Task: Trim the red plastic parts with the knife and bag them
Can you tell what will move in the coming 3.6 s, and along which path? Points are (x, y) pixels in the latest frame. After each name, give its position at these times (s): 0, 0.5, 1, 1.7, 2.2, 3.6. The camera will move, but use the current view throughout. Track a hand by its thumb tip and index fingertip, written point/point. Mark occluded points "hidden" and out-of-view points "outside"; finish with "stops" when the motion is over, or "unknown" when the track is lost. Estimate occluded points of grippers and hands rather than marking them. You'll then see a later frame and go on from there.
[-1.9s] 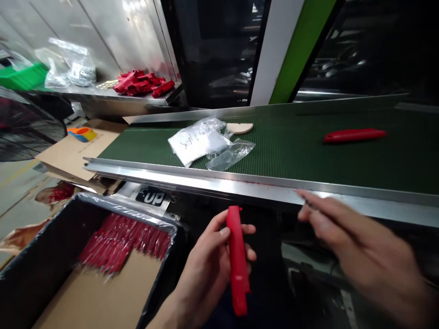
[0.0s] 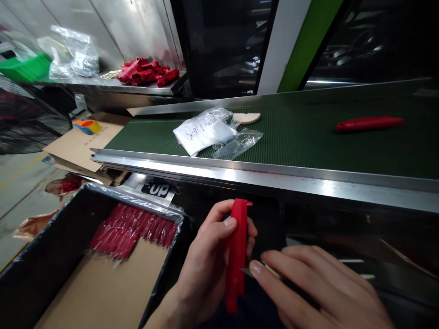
cream-handled trimming knife: (274, 272) (280, 253) (294, 235) (303, 236) stops
red plastic handle shell: (237, 256) (232, 247) (237, 269) (238, 269) (236, 267) (240, 277)
left hand: (235, 219)/(243, 211) (235, 213)/(236, 204) (269, 266)/(247, 239) (260, 268)/(255, 243) (253, 263)/(256, 240) (246, 256)/(269, 259)
right hand: (282, 281)/(255, 274) (302, 272)/(271, 258) (292, 251)/(263, 228) (303, 247)/(272, 230) (296, 250)/(269, 234) (291, 247)/(269, 240)

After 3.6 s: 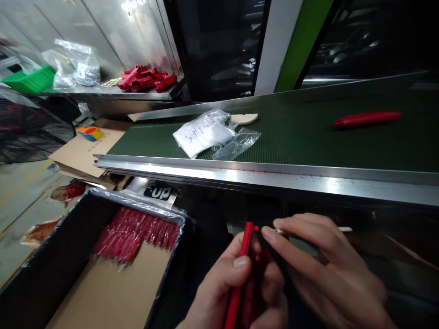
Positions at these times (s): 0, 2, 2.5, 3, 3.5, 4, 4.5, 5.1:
cream-handled trimming knife: (298, 232) hidden outside (362, 246) (285, 268) (272, 247) (252, 225) (269, 225)
red plastic handle shell: (240, 276) (288, 143) (292, 145) stops
red plastic handle shell: (367, 119) (367, 119) (407, 120) (348, 247) (275, 251) (237, 248) (224, 272) (224, 277)
left hand: (244, 254)/(267, 256) (334, 124)/(331, 107) (375, 141)/(400, 112) (304, 240)/(301, 219) (247, 230)/(248, 210) (236, 232)/(230, 210) (223, 248)/(229, 228) (224, 260)/(232, 236)

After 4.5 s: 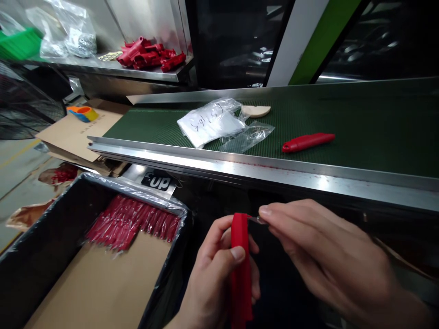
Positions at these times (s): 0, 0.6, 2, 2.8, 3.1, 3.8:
cream-handled trimming knife: (274, 222) (298, 224) hidden (334, 248) (336, 256) (349, 270)
red plastic handle shell: (240, 270) (243, 276) (231, 246) (250, 277) (252, 286) (257, 290)
left hand: (241, 244)/(245, 223) (244, 258)/(251, 233) (226, 211)/(237, 202) (288, 286)/(260, 243) (270, 287)/(269, 251) (269, 290)/(276, 251)

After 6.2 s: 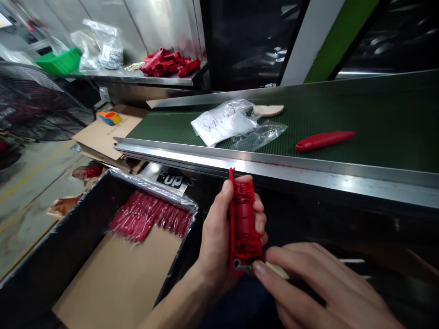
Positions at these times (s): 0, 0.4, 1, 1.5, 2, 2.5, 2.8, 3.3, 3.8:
cream-handled trimming knife: (280, 271) (281, 268) (358, 196) (414, 145) stops
red plastic handle shell: (244, 221) (244, 218) (229, 217) (275, 227) (263, 200) (240, 192) (222, 193) (212, 199) (218, 194)
left hand: (228, 181)/(252, 180) (228, 180)/(251, 179) (222, 184)/(237, 179) (280, 239)/(262, 190) (240, 208)/(234, 196) (215, 202)/(212, 189) (199, 202)/(198, 189) (188, 207)/(183, 192) (193, 206)/(191, 190)

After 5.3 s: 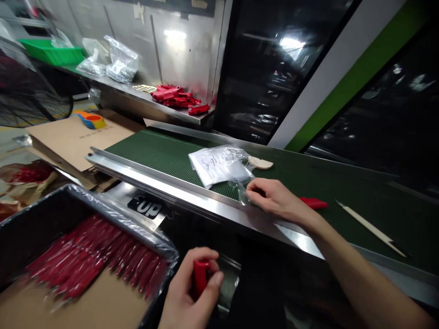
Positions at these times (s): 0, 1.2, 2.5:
red plastic handle shell: (200, 277) (162, 275) (247, 278)
small clear plastic bag: (243, 190) (215, 288) (243, 298)
left hand: (220, 261)/(215, 254) (186, 260)/(169, 251) (220, 277)/(223, 252)
right hand: (245, 194)/(250, 200) (244, 283)/(242, 296) (274, 292)/(267, 290)

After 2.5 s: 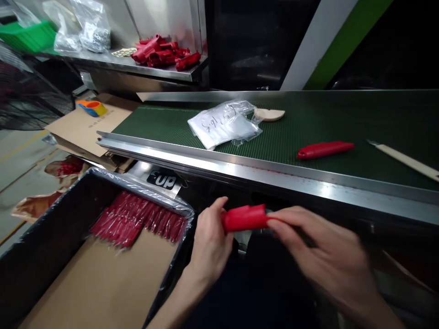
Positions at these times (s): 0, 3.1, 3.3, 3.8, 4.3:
red plastic handle shell: (325, 150) (345, 137) (313, 196) (268, 210) (243, 207)
red plastic handle shell: (244, 218) hidden (136, 243) stops
small clear plastic bag: (241, 235) hidden (136, 243) stops
right hand: (273, 229)/(266, 228) (386, 158)/(386, 156) (377, 214)/(362, 214) (300, 219)/(295, 215) (277, 214)/(270, 208)

